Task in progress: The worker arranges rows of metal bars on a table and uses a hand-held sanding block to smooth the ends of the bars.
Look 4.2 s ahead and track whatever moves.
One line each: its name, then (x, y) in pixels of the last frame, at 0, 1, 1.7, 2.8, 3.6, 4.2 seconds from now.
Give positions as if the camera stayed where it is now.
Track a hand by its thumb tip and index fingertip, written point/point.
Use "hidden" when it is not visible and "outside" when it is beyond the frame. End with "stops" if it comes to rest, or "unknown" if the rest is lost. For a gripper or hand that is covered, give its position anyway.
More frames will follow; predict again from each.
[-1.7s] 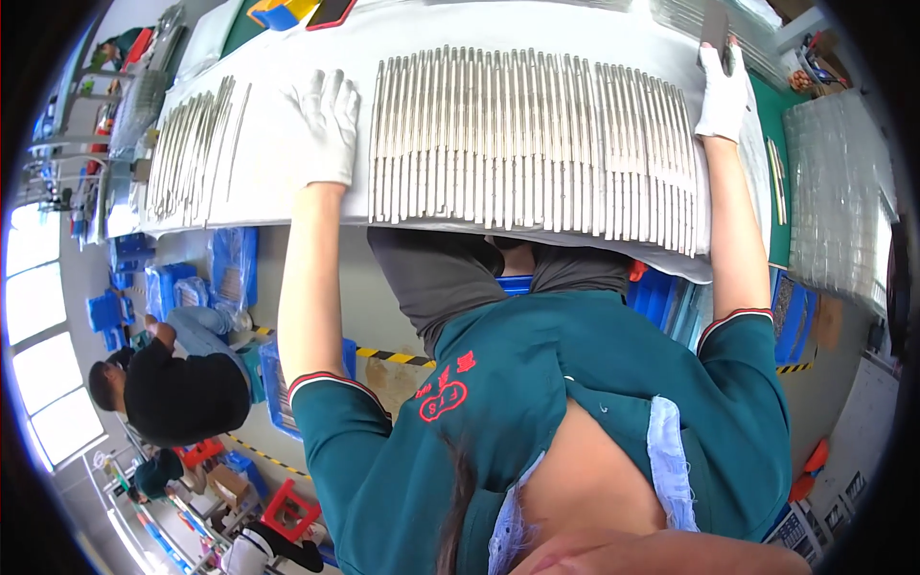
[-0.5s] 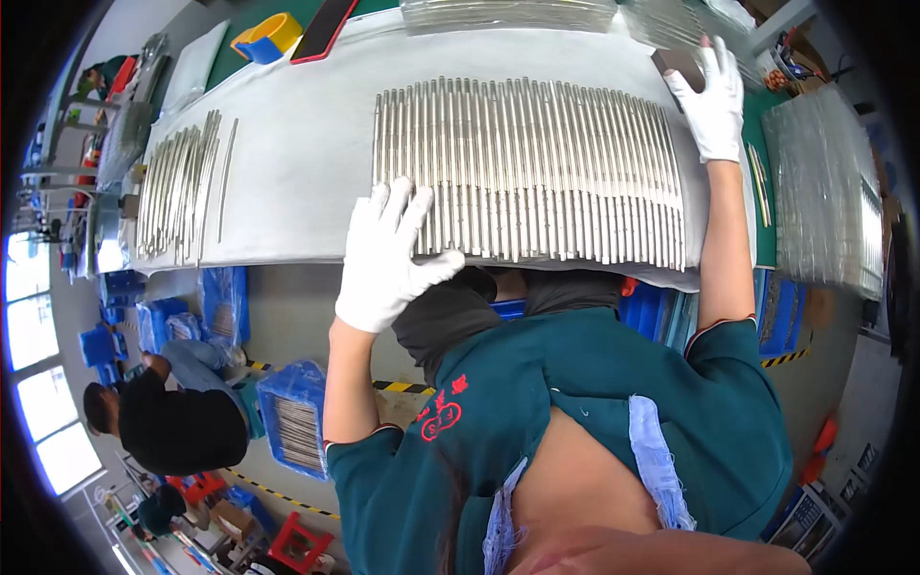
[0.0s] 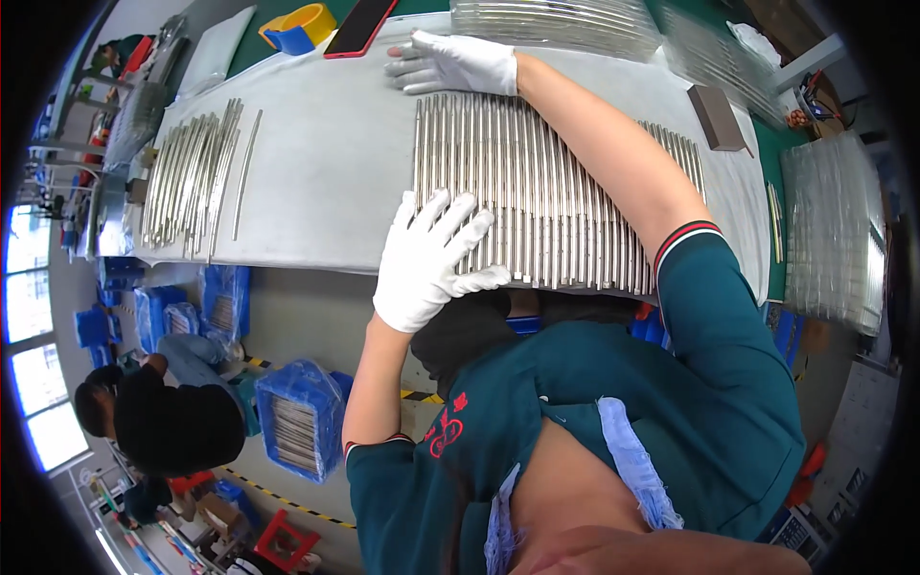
large bunch of metal bars: (500, 190) (489, 209) (465, 185) (444, 183) (448, 183) (456, 187)
small bunch of metal bars: (640, 230) (640, 230) (640, 230) (669, 214) (660, 213) (659, 208)
left hand: (500, 279)/(482, 213) (491, 297)/(481, 231) (480, 290)/(449, 218) (392, 178)/(350, 159) (396, 177)/(358, 158) (397, 175)/(367, 158)
right hand: (404, 43)/(389, 60) (408, 144)/(383, 113) (470, 68)/(460, 19) (657, 252)/(656, 190) (636, 270)/(623, 203) (528, 250)/(492, 201)

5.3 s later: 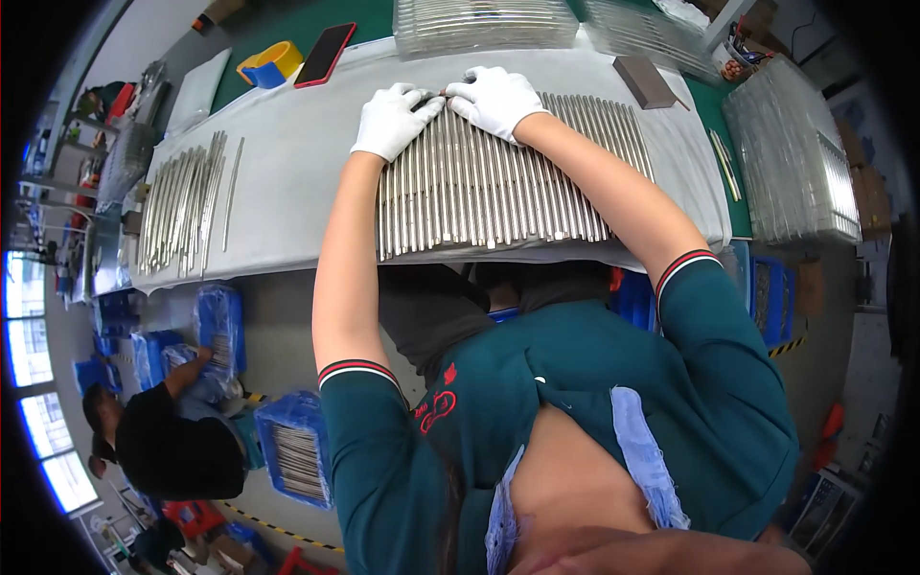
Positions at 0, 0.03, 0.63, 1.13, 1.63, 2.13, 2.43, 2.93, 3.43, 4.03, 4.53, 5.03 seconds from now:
large bunch of metal bars: (457, 180) (457, 181) (463, 203) (478, 199) (482, 64) (415, 77) (410, 111) (420, 163) (390, 173) (401, 172) stops
small bunch of metal bars: (597, 155) (597, 155) (597, 155) (597, 155) (597, 155) (597, 155) (597, 155) (597, 155) (597, 167) (597, 184) (601, 204) (605, 191)
left hand: (438, 104)/(426, 97) (439, 104)/(426, 97) (389, 181)/(397, 152) (452, 229)/(474, 200) (500, 65)/(478, 47) (446, 67)/(419, 39) (421, 56)/(396, 53) (468, 145)/(427, 92) (500, 141)/(468, 98) (575, 107)/(562, 101) (533, 239)/(570, 207) (637, 235)/(666, 235)
right hand: (450, 102)/(449, 89) (451, 102)/(450, 90) (508, 149)/(493, 96) (543, 213)/(516, 179) (504, 53)/(467, 62) (416, 130)/(406, 102) (410, 143)/(408, 135) (437, 189)/(441, 194) (612, 164)/(599, 120) (584, 108)/(583, 100) (664, 226)/(634, 171) (634, 227)/(629, 171)

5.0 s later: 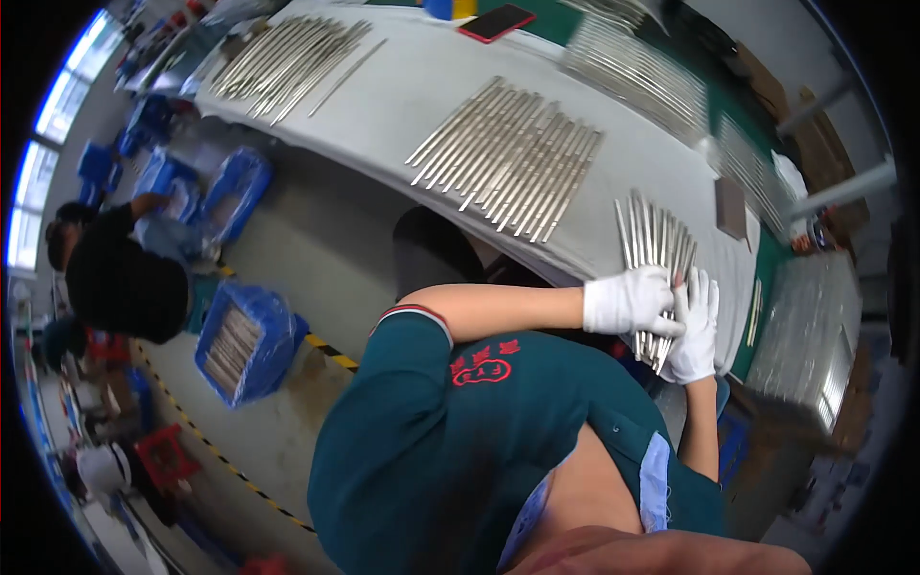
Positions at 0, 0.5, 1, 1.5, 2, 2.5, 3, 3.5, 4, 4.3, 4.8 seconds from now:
large bunch of metal bars: (506, 158) (506, 158) (506, 158) (506, 158) (506, 158) (532, 173) (507, 167) (548, 191) (540, 189) (518, 189) (533, 178)
small bunch of metal bars: (654, 273) (698, 179) (710, 189) (647, 220) (613, 238) (628, 242) (634, 251) (647, 263) (637, 256) stops
left hand: (660, 322)/(683, 335) (745, 175)/(730, 145) (732, 215)/(731, 177) (676, 217)/(657, 161) (649, 213)/(647, 166) (493, 110)/(478, 85) (474, 101)/(473, 84) (531, 149)/(501, 113) (523, 185)/(518, 136) (475, 156)/(464, 116) (491, 251)/(496, 181)
right hand: (656, 318)/(679, 271) (718, 172)/(711, 150) (646, 205)/(667, 183) (626, 235)/(616, 234) (640, 243)/(644, 256) (604, 251)/(605, 202) (621, 267)/(613, 223) (631, 275)/(627, 224) (585, 174)/(581, 120) (488, 172)/(478, 129) (570, 83)/(549, 68)

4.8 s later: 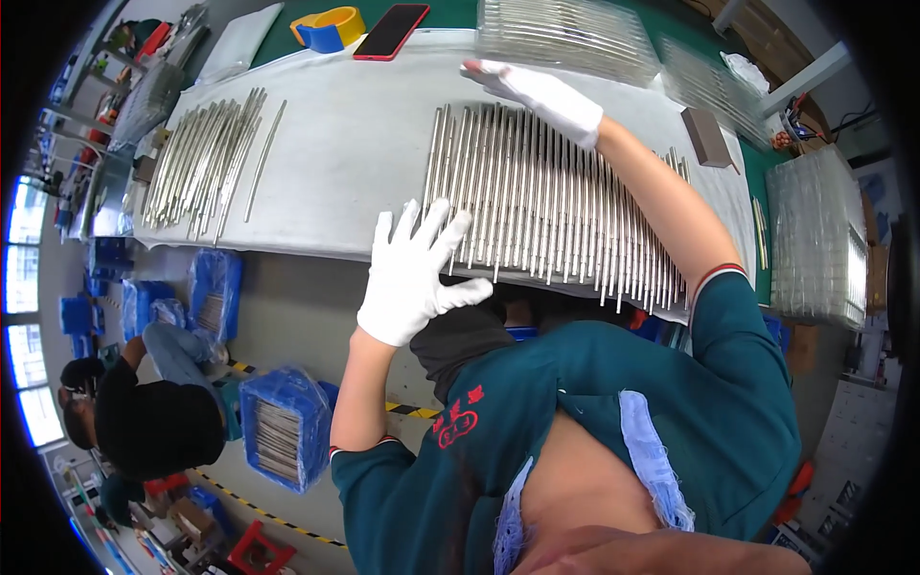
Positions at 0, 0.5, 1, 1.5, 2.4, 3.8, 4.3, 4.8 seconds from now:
brown sanding block: (706, 137) (706, 137) (706, 137) (706, 137) (706, 137) (701, 126) (628, 228) (535, 195)
left hand: (483, 285)/(460, 211) (500, 300)/(472, 215) (552, 310)/(562, 229) (609, 345)/(642, 273) (673, 326)/(694, 282) (459, 169)/(428, 142) (372, 131)/(396, 117) (384, 135)/(410, 113)
right hand: (497, 75)/(467, 61) (475, 27)/(439, 45) (546, 35)/(506, 55) (603, 61)/(561, 77) (656, 95)/(634, 103) (691, 146)/(715, 122) (644, 264)/(625, 225) (565, 228)/(539, 191)

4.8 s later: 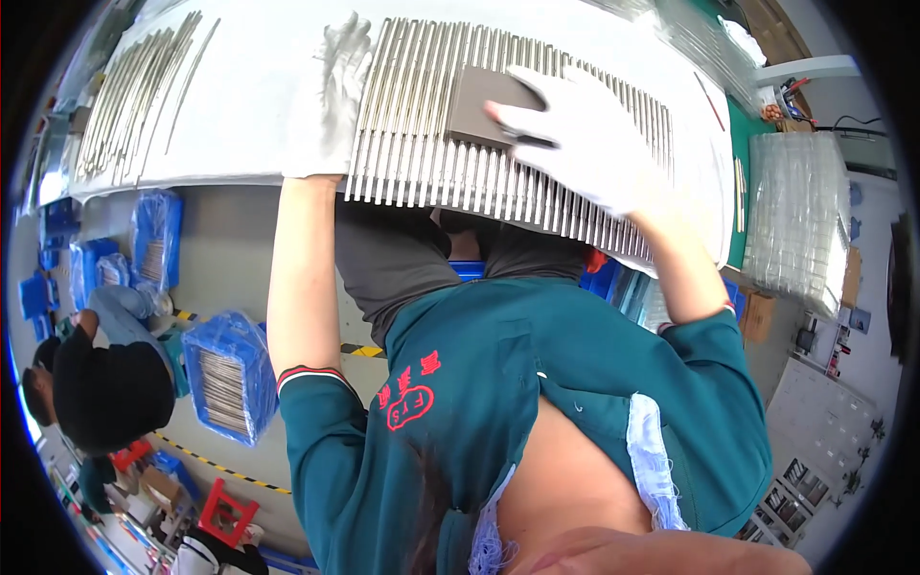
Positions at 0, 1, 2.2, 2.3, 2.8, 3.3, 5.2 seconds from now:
brown sanding block: (492, 108) (391, 98) (595, 108) (658, 141) (663, 161) (612, 153) (537, 107)
small bunch of metal bars: (604, 151) (604, 161) (636, 189) (629, 173) (599, 162) stops
left hand: (316, 39)/(353, 20) (312, 38)/(357, 13) (396, 100)/(397, 57) (398, 99)/(398, 56) (399, 94)/(396, 49) (414, 99)/(407, 49) (374, 76)/(331, 55)
right hand: (525, 151)/(497, 106) (423, 134)/(395, 95) (610, 165)/(597, 112) (660, 185)/(654, 138) (665, 207)/(661, 166) (623, 193)/(605, 154) (553, 150)/(540, 104)

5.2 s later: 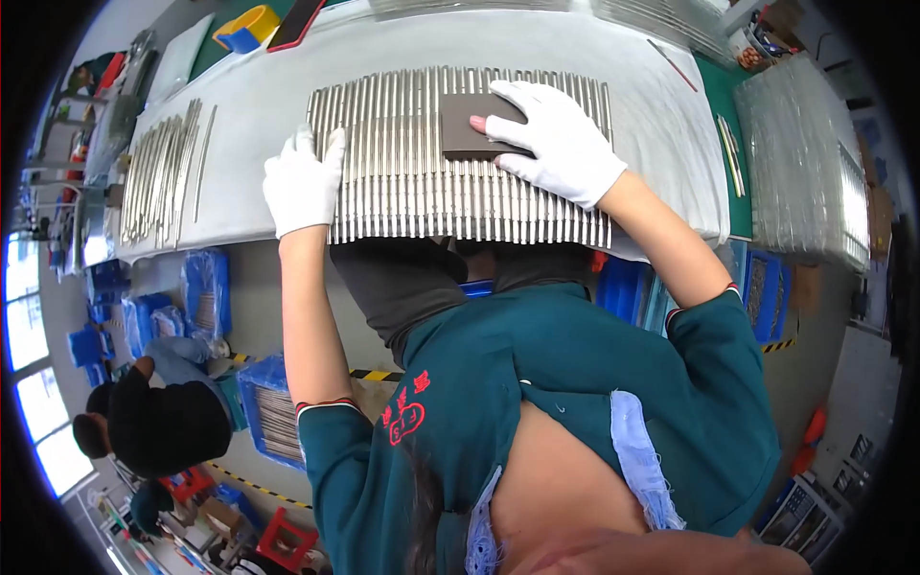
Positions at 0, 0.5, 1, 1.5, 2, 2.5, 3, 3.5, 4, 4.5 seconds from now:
brown sanding block: (482, 126) (607, 63) (653, 53) (666, 45) (667, 48) (662, 46) (658, 43) (657, 46) (653, 44) (688, 51)
large bunch of metal bars: (402, 155) (432, 150) (428, 151) (428, 152) (438, 150) (438, 153) (440, 154) (442, 153) (460, 153) (462, 150)
small bunch of metal bars: (553, 161) (580, 160) (592, 161) stops
left hand: (344, 134)/(309, 123) (380, 128)/(342, 118) (406, 213)/(371, 167) (424, 254)/(388, 178) (422, 257)/(370, 185) (423, 259)/(370, 187) (397, 252)/(344, 191) (472, 261)/(429, 180) (433, 255)/(385, 187) (446, 257)/(405, 183)
right hand: (511, 162)/(486, 122) (608, 95)/(620, 51) (647, 66)/(669, 40) (663, 65)/(679, 46) (667, 63)/(677, 48) (661, 62)/(670, 50) (656, 60)/(666, 46) (657, 59)/(667, 46) (654, 59)/(668, 44) (691, 62)/(695, 58)

